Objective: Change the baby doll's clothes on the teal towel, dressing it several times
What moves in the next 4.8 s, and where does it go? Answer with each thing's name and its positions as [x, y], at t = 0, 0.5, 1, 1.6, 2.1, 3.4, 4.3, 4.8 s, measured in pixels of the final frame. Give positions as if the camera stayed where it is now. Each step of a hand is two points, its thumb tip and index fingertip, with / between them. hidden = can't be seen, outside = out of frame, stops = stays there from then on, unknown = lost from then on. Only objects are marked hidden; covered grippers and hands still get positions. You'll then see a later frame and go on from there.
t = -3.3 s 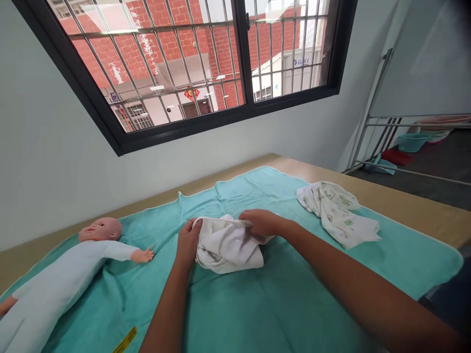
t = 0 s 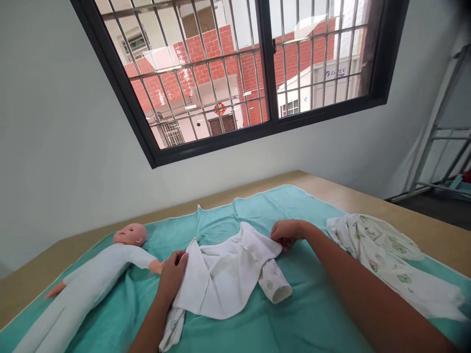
white printed baby shirt: [223, 275] [222, 277] [222, 281] [221, 276] [222, 270] [231, 259] [232, 254] [232, 259]
left hand: [188, 254]/[187, 253] [182, 253]/[180, 251] [175, 252]/[177, 255] [187, 249]/[188, 252] [178, 250]/[178, 248] [233, 275]/[232, 256] [227, 275]/[228, 278] [227, 273]/[231, 268]
right hand: [271, 243]/[275, 245] [247, 229]/[250, 235] [253, 227]/[256, 227] [242, 223]/[247, 228] [248, 216]/[248, 214] [256, 213]/[257, 215] [273, 204]/[267, 203] [256, 240]/[260, 237]

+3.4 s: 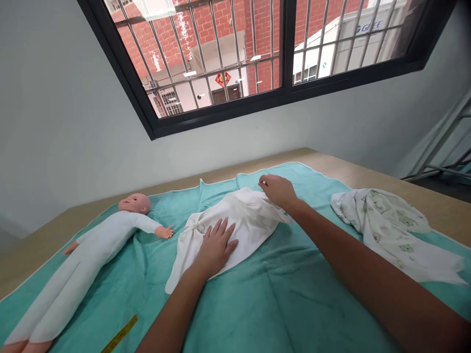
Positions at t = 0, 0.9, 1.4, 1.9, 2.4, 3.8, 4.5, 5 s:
left hand: [237, 241]/[236, 225] [230, 241]/[231, 243] [231, 238]/[235, 235] [252, 255]/[252, 238] [252, 250]/[254, 248] [241, 249]/[253, 240] [257, 261]/[256, 269] [260, 261]/[257, 271]
right hand: [262, 185]/[262, 188] [280, 177]/[273, 177] [260, 211]/[264, 209] [262, 200]/[263, 196] [252, 206]/[260, 206] [253, 205]/[256, 205] [261, 201]/[259, 199] [270, 188]/[270, 187]

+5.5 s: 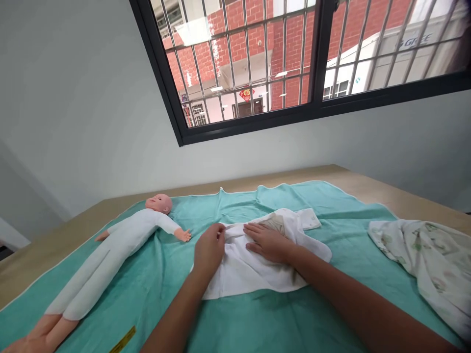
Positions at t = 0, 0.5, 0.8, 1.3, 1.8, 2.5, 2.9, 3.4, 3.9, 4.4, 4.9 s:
white printed baby shirt: [254, 263] [252, 260] [259, 265] [259, 260] [260, 261] [256, 258] [251, 249] [252, 251] [251, 253] [253, 266] [257, 249]
left hand: [222, 233]/[226, 231] [222, 244]/[221, 249] [241, 259]/[238, 247] [225, 238]/[220, 246] [220, 248]/[215, 257] [209, 247]/[216, 243] [185, 224]/[187, 220] [229, 244]/[225, 244] [209, 256]/[212, 251] [201, 280]/[197, 280] [218, 245]/[216, 234]
right hand: [246, 242]/[241, 228] [249, 244]/[242, 229] [250, 245]/[242, 227] [250, 244]/[240, 228] [250, 244]/[240, 230] [249, 244]/[239, 230] [248, 243]/[242, 231] [248, 242]/[239, 232] [236, 233]/[233, 231] [225, 245]/[221, 239] [247, 307]/[234, 271]

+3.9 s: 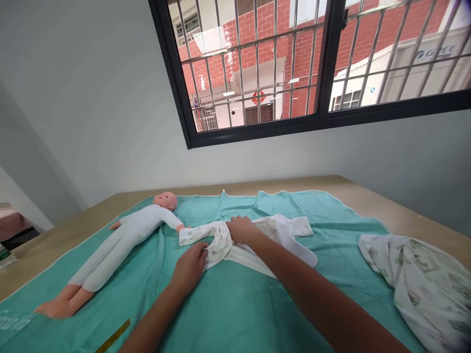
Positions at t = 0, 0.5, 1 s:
white printed baby shirt: [243, 253] [244, 265] [248, 250]
left hand: [205, 252]/[208, 248] [195, 271]/[192, 271] [214, 243]/[213, 233]
right hand: [231, 234]/[229, 232] [220, 243]/[218, 238] [232, 298]/[225, 267]

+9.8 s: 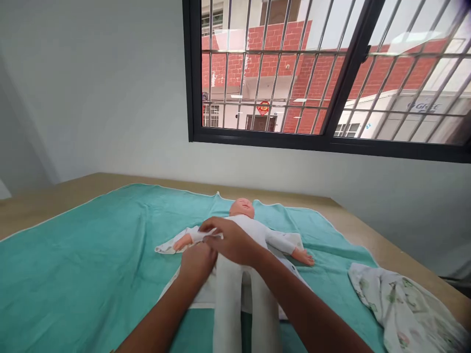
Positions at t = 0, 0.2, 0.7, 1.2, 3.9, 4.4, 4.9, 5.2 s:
white printed baby shirt: [210, 286] [207, 287] [204, 274] [207, 271] [200, 264] [195, 258] [203, 252] [206, 225]
baby doll: [244, 261] [242, 260] [241, 255] [244, 255] hidden [235, 251] stops
left hand: [214, 248]/[210, 244] [212, 245]/[206, 243] [196, 240]/[189, 239] [190, 234]/[189, 233] [207, 226]/[208, 226] [207, 229]/[214, 223] [206, 228]/[213, 229] [218, 243]/[218, 237]
right hand: [212, 237]/[205, 225] [211, 240]/[206, 227] [194, 239]/[199, 230] [199, 227]/[200, 222] unknown

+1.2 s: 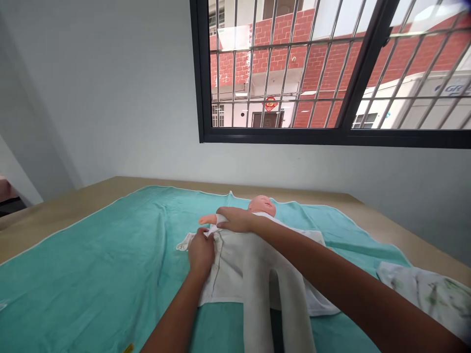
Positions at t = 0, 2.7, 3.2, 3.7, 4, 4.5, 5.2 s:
white printed baby shirt: [230, 270] [224, 262] [221, 256] [225, 250] [226, 224] [229, 227] [258, 227]
baby doll: [265, 253] hidden [254, 249] [255, 248] [257, 249] [260, 255] [263, 258]
left hand: [210, 233]/[208, 232] [229, 225]/[228, 225] [231, 227]/[235, 222] [229, 227]/[235, 228] [242, 242]/[240, 236] [247, 249]/[248, 242] [295, 248]/[286, 260]

